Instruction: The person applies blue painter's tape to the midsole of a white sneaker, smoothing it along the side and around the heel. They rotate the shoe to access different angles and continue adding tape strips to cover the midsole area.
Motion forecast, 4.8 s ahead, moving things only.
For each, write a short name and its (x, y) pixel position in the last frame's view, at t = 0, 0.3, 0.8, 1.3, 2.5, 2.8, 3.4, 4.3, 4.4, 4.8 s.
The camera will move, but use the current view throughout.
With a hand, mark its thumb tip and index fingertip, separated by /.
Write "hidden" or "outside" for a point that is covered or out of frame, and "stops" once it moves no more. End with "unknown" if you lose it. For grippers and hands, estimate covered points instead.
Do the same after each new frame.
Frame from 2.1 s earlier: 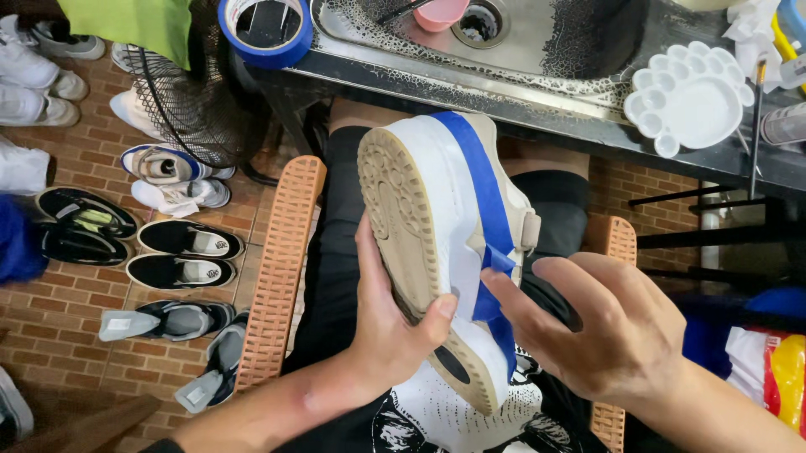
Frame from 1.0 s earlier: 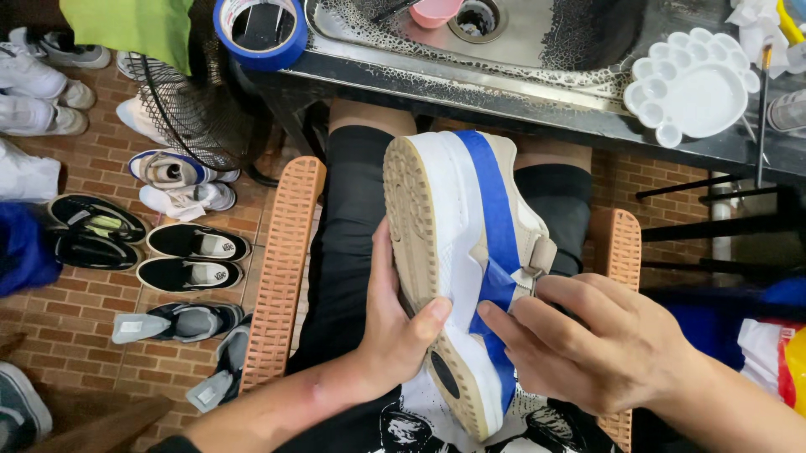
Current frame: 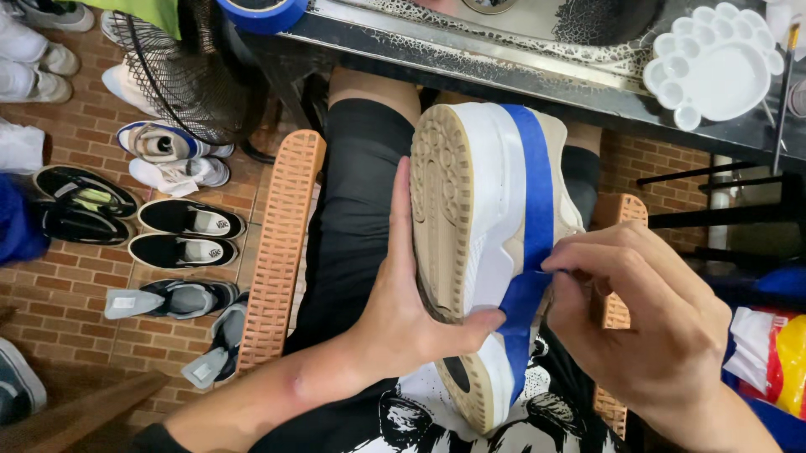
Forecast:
white and beige sneaker: (485, 258) (482, 256) (482, 257) (481, 258) (484, 257) (484, 260) (485, 261) (440, 239) (436, 236) (443, 243)
piece of blue painter's tape: (523, 297) (523, 284) (519, 299) (522, 294) (524, 290) (526, 292) (527, 295) (596, 328) (595, 329) (582, 317)
left hand: (500, 317)/(399, 165) (501, 313)/(397, 165) (494, 314)/(394, 159) (492, 313)/(392, 159) (498, 312)/(397, 160) (504, 310)/(399, 161) (501, 317)/(399, 161) (448, 256)/(344, 154) (447, 255)/(341, 155) (450, 270)/(346, 155)
right hand: (571, 260)/(553, 267) (494, 312)/(539, 252) (548, 276)/(535, 273) (530, 272)/(534, 269) (525, 272)/(531, 265) (524, 276)/(532, 269) (524, 274)/(534, 272) (581, 325)/(596, 293) (577, 316)/(586, 300) (575, 296)/(512, 209)

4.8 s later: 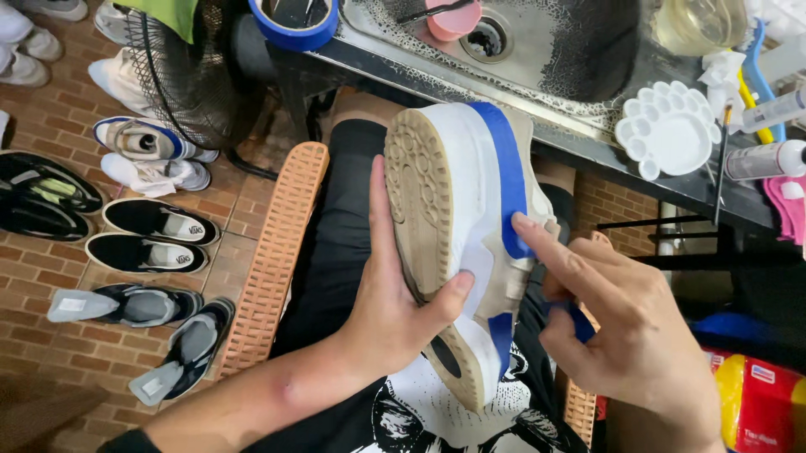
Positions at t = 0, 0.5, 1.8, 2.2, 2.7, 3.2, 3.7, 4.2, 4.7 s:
white and beige sneaker: (460, 248) (464, 265) (437, 232) (435, 231) (435, 234) (435, 234) (435, 236) (438, 239) (441, 238)
piece of blue painter's tape: (576, 321) (590, 361) (506, 284) (501, 281) (506, 279) (502, 279) (500, 281) stops
left hand: (466, 272)/(377, 163) (469, 272)/(385, 173) (465, 271)/(351, 170) (465, 272)/(349, 170) (462, 278)/(351, 174) stops
right hand: (566, 305)/(520, 223) (569, 327)/(509, 284) (514, 276)/(517, 217) (504, 265)/(508, 249) (510, 256)/(508, 249) (502, 259)/(508, 246) (500, 256)/(507, 250) (497, 256)/(504, 253) (493, 258)/(501, 246)

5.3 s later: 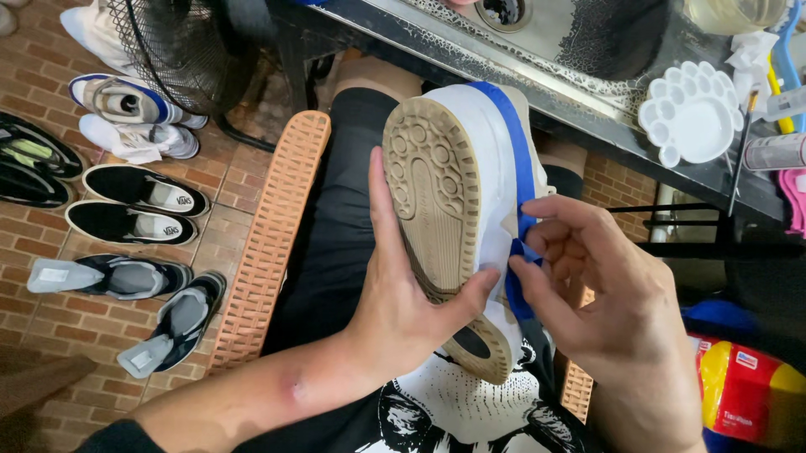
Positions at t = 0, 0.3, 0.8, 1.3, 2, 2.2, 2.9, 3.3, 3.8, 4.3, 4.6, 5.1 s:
white and beige sneaker: (463, 226) (467, 229) (482, 235) (483, 235) (472, 233) (471, 232) (474, 232) (470, 231) (468, 234) (477, 242) stops
piece of blue painter's tape: (518, 283) (520, 290) (522, 291) (528, 299) (516, 285) (515, 284) (517, 286) (513, 283) (511, 274) (516, 276) (510, 278) (507, 288)
left hand: (491, 271)/(370, 154) (484, 280)/(373, 156) (491, 285)/(391, 158) (494, 272)/(390, 151) (481, 271)/(381, 149) (481, 271)/(377, 146) (485, 270)/(381, 147) (481, 267)/(379, 146) (501, 268)/(380, 141) (506, 288)/(385, 146) stops
right hand: (516, 263)/(529, 210) (520, 275)/(548, 212) (527, 264)/(589, 243) (556, 325)/(538, 268) (523, 308)/(508, 288) (519, 317)/(506, 287) (515, 321)/(513, 295) (518, 315)/(513, 302) (505, 310)/(506, 299) (499, 316)/(512, 307) (499, 309)/(505, 305) (514, 310)/(516, 321)

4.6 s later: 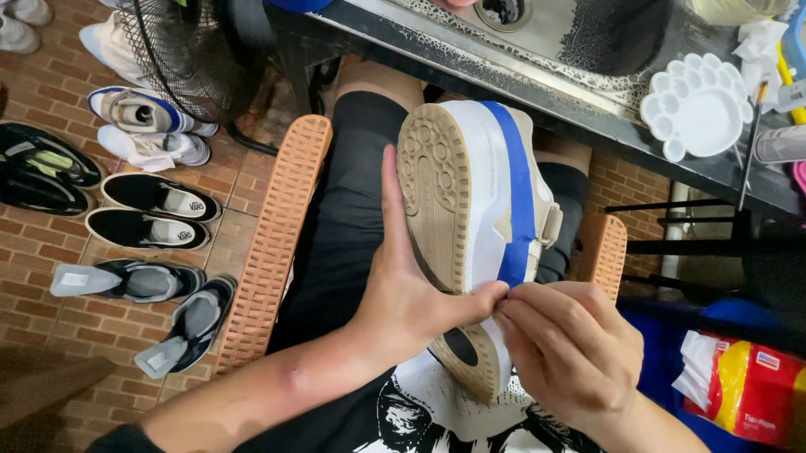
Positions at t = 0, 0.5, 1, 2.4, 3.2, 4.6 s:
white and beige sneaker: (474, 243) (476, 245) (460, 241) (485, 248) (383, 244) (352, 221)
piece of blue painter's tape: (510, 277) (507, 287) (510, 337) (580, 352) (588, 339) (431, 266)
left hand: (500, 284)/(383, 148) (501, 288)/(384, 150) (487, 280)/(372, 151) (501, 279)/(395, 152) (420, 220)/(409, 159) (416, 269)/(420, 256)
right hand: (499, 308)/(505, 303) (514, 308)/(516, 320) (543, 339)/(531, 367) (593, 357)/(539, 251) (580, 331)/(613, 316) (442, 270)/(442, 267)

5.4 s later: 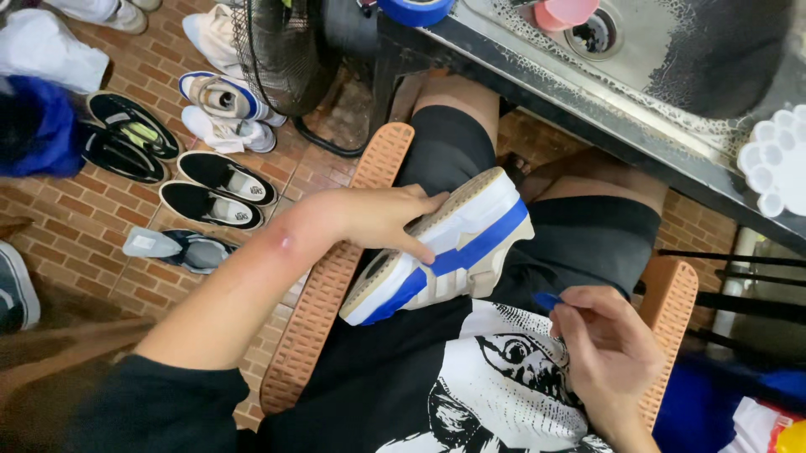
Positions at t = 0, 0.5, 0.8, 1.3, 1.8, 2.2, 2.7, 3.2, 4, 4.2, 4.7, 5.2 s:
white and beige sneaker: (438, 248) (442, 259) (511, 206) (544, 238) (541, 239) (541, 232) (531, 233) (533, 233) (536, 235) (535, 234) (536, 241) (544, 236)
piece of blue painter's tape: (547, 301) (557, 304) (588, 281) (632, 330) (570, 300) (572, 295) stops
left hand: (434, 262)/(448, 190) (480, 252)/(449, 215) (530, 204)/(484, 146) (571, 253)/(471, 96) (581, 273)/(473, 107) (585, 273)/(476, 107) (578, 266)/(468, 110) (577, 265)/(473, 110) (576, 268)/(474, 113) (578, 265)/(474, 111) (567, 261)/(473, 117) (571, 257)/(479, 115)
right hand: (563, 305)/(566, 300) (562, 305)/(572, 295) (601, 290)/(602, 285) (642, 324)/(650, 314) (580, 303)/(584, 301) (587, 295)/(587, 283) (576, 296)/(606, 281) (578, 291)/(600, 284) (572, 308)/(597, 285) (565, 312)/(588, 288) (557, 313)/(593, 276) (565, 318)/(562, 308)

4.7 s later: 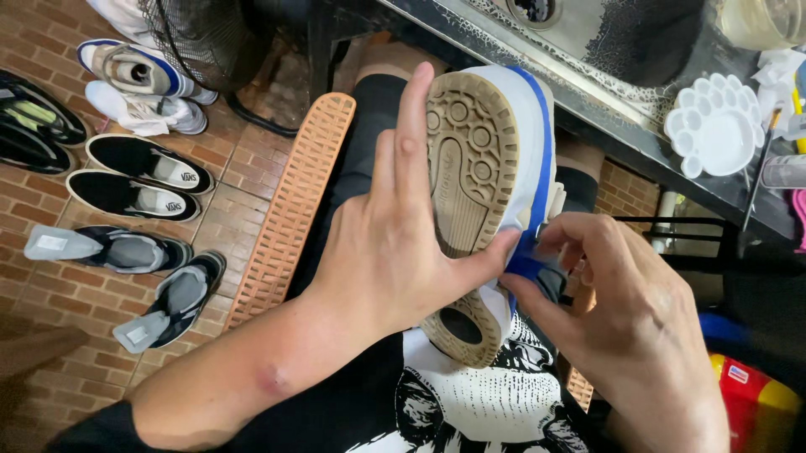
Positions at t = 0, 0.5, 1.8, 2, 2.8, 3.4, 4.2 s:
white and beige sneaker: (489, 213) (494, 207) (507, 211) (508, 212) (497, 220) (500, 204) (491, 211)
piece of blue painter's tape: (525, 263) (527, 264) (527, 275) (525, 276) (519, 269) (513, 267) (508, 266)
left hand: (520, 231)/(415, 76) (524, 227)/(422, 75) (518, 237)/(431, 76) (517, 239)/(432, 79) (512, 230)/(435, 82) (508, 226)/(426, 68) (504, 224)/(412, 74)
right hand: (511, 285)/(546, 246) (520, 290)/(516, 280) (546, 307)/(525, 269) (550, 289)/(528, 265) (526, 334)/(500, 291) (487, 366)/(497, 272) (492, 385)/(507, 281)

